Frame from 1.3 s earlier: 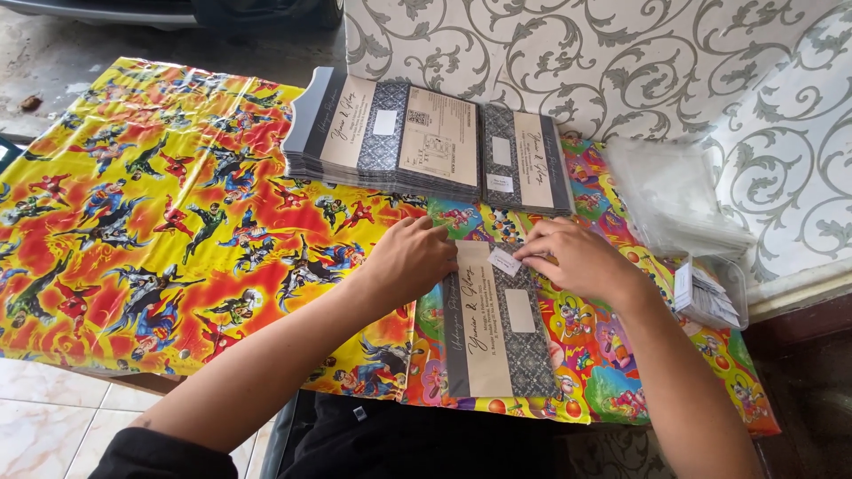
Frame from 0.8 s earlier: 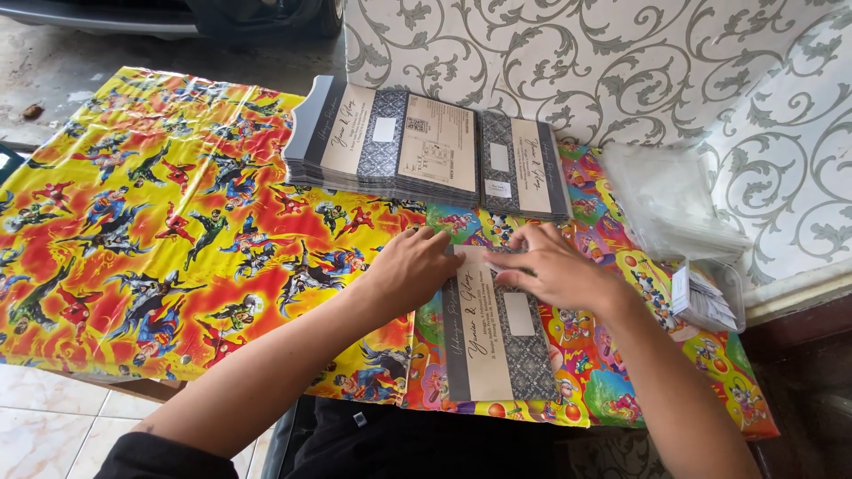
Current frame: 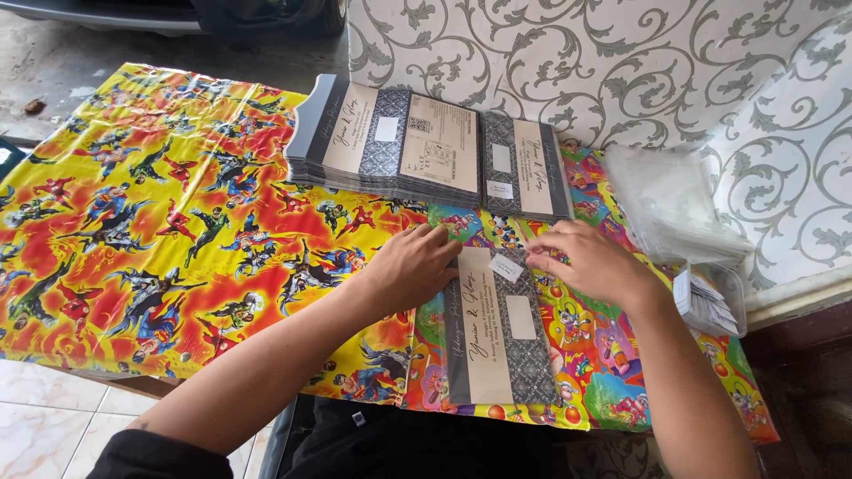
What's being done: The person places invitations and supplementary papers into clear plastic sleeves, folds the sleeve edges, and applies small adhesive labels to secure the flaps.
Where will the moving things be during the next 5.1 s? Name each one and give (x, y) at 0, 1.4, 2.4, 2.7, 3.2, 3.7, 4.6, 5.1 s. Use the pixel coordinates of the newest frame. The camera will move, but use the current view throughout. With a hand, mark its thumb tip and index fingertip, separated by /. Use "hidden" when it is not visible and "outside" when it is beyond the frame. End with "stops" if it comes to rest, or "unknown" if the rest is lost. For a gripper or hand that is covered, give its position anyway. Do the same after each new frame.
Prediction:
invitation in clear sleeve with label: (501, 329) (480, 312) (531, 156) (538, 164) (520, 165) stops
left hand: (455, 273)/(452, 253) (448, 240)/(441, 214) (410, 171)/(402, 156) (408, 177)/(406, 164) (395, 184)/(400, 166) (392, 183)/(399, 166) (390, 176)/(395, 165) (383, 156)/(392, 143)
right hand: (530, 259)/(531, 252) (511, 252)/(514, 245) (566, 196)/(589, 174) (573, 197)/(607, 169) (543, 210)/(560, 193) (542, 211)/(555, 203) (532, 206)/(537, 193) (521, 208)/(536, 190)

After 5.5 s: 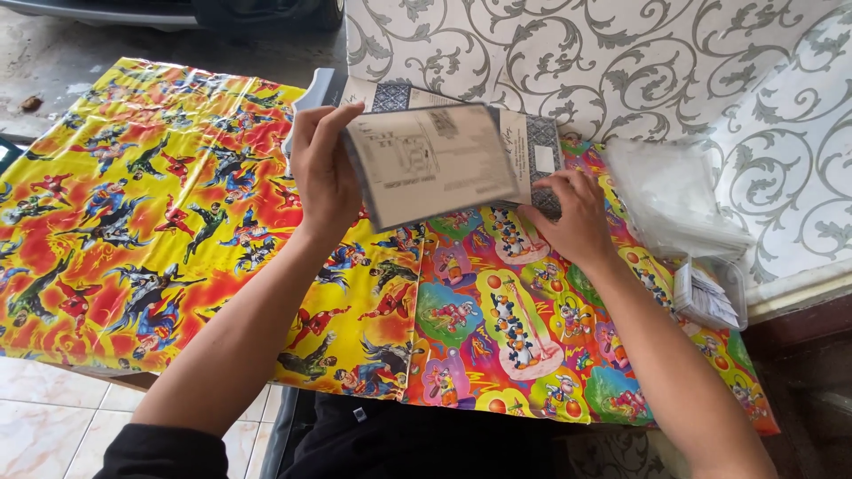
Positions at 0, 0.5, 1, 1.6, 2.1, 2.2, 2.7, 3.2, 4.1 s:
beige and grey folding invitation: (426, 162) (439, 177) (372, 76) (388, 127) (388, 127) (389, 125) (377, 113) (463, 302) (486, 300)
left hand: (342, 134)/(362, 109) (347, 138)/(365, 127) (368, 127)/(389, 120) (393, 176)/(402, 167) (389, 172)/(403, 163) (388, 163)/(405, 153) (265, 106)/(248, 99) (420, 220)/(449, 221) (462, 240)/(460, 239)
right hand: (521, 203)/(536, 185) (535, 195)/(543, 179) (532, 195)/(539, 184) (536, 197)/(538, 190) (536, 197)/(538, 191) (537, 197)/(539, 191) (532, 199)/(535, 193) (549, 192)/(552, 186) (477, 262)/(479, 237)

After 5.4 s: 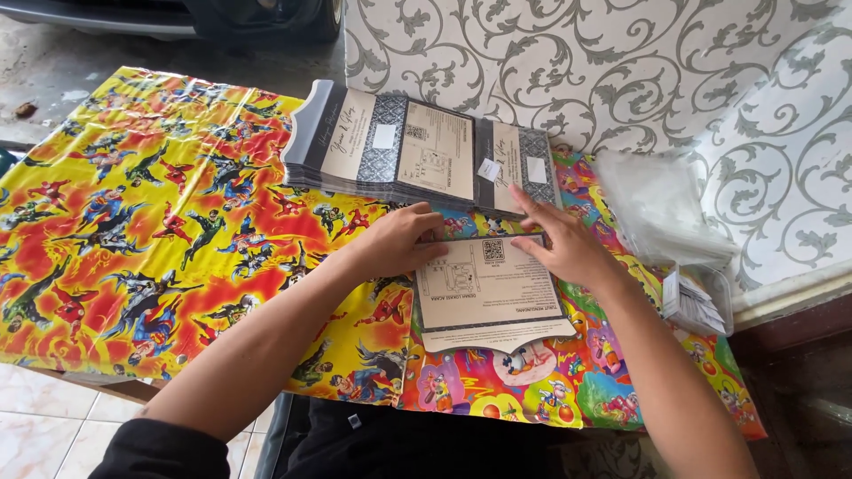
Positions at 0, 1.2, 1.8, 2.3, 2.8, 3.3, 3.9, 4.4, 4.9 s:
beige and grey folding invitation: (489, 291) (497, 302) (490, 307) (486, 331) (466, 303) (474, 289) (473, 299) (463, 298) (461, 299)
left hand: (445, 250)/(438, 241) (461, 252)/(455, 248) (454, 252)/(447, 253) (465, 275)/(444, 279) (447, 255)/(425, 260) (438, 265)/(417, 272) (466, 301)/(463, 278) (503, 342)/(484, 277) (495, 340)/(479, 280)
right hand: (517, 240)/(507, 185) (481, 258)/(481, 243) (503, 244)/(513, 255) (493, 257)/(506, 263) (536, 234)/(544, 245) (530, 253)/(538, 262) (523, 250)/(516, 250) (494, 278)/(491, 266) (492, 328)/(487, 263)

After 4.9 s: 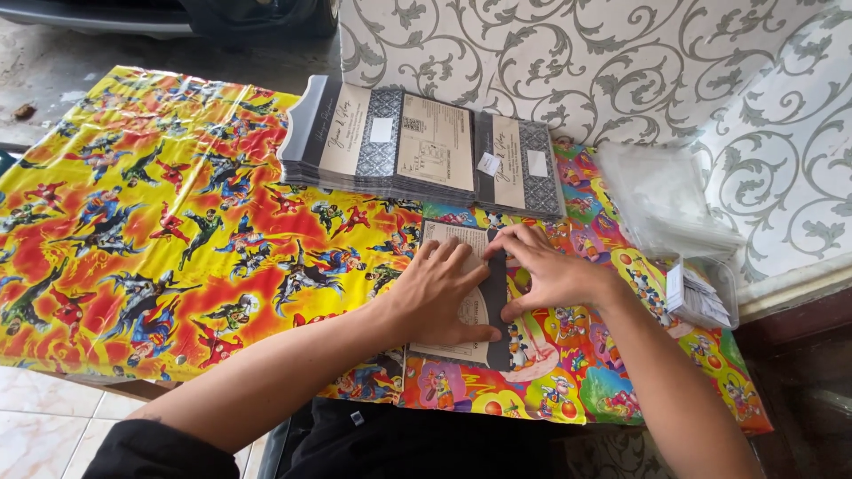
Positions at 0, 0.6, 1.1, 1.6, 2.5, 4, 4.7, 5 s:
left hand: (496, 337)/(479, 276) (497, 324)/(491, 283) (487, 291)/(466, 238) (472, 274)/(453, 228) (388, 186)/(385, 166) (486, 331)/(488, 290) stops
right hand: (492, 324)/(487, 259) (491, 279)/(490, 249) (493, 283)/(491, 248) (493, 285)/(493, 249) (502, 300)/(500, 263) (490, 359)/(486, 249) (495, 260)/(498, 237) (505, 280)/(506, 276)

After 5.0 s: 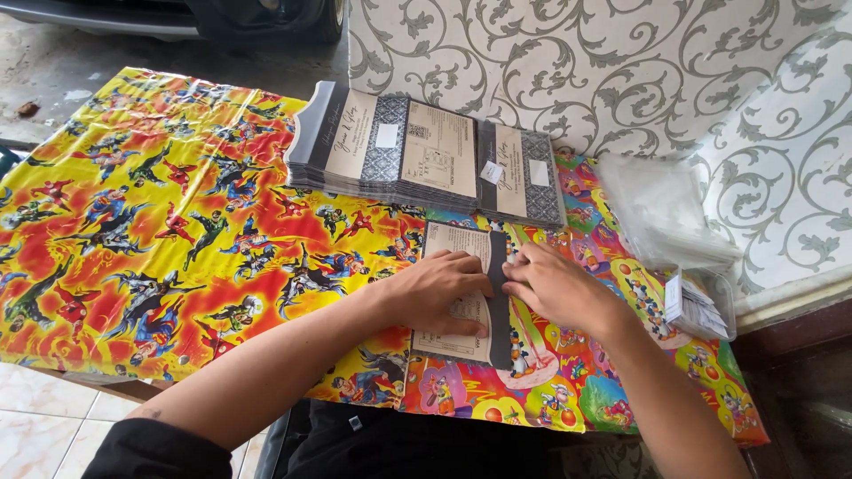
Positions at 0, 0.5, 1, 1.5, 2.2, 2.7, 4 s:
beige and grey folding invitation: (462, 294) (462, 295) (461, 295) (462, 295) (496, 311) (500, 300) (501, 300)
left hand: (489, 336)/(485, 298) (488, 335)/(482, 298) (488, 336)/(482, 295) (486, 334)/(487, 294) (457, 257)/(466, 241) (459, 264)/(457, 255) (455, 254)/(468, 252)
right hand: (507, 286)/(508, 282) (504, 340)/(514, 349) (511, 368)/(516, 378) (516, 386)/(551, 391) (505, 278)/(483, 261) (502, 270)/(502, 258) (510, 267)/(511, 259)

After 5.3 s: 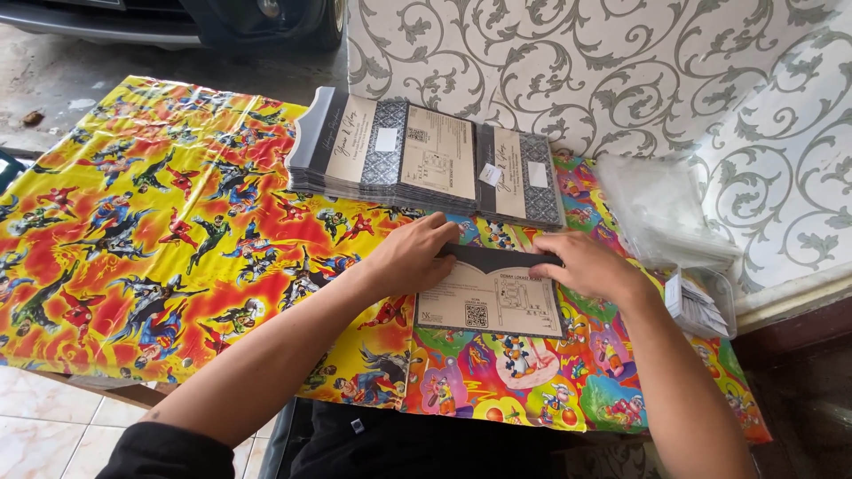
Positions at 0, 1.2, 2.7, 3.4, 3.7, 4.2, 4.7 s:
beige and grey folding invitation: (489, 290) (495, 295) (489, 309) stops
clear plastic sleeve: hidden hidden (470, 245) (492, 212) stops
left hand: (452, 260)/(455, 246) (466, 268)/(472, 261) (473, 268)/(454, 190) (438, 200)/(445, 194) (425, 191)/(429, 189) (436, 197)/(440, 199) (433, 196)/(436, 200)
right hand: (533, 269)/(538, 271) (487, 280)/(492, 259) (536, 286)/(526, 298) (573, 200)/(564, 182) (559, 212)/(551, 187) (549, 216)/(542, 202) (592, 179)/(564, 195)

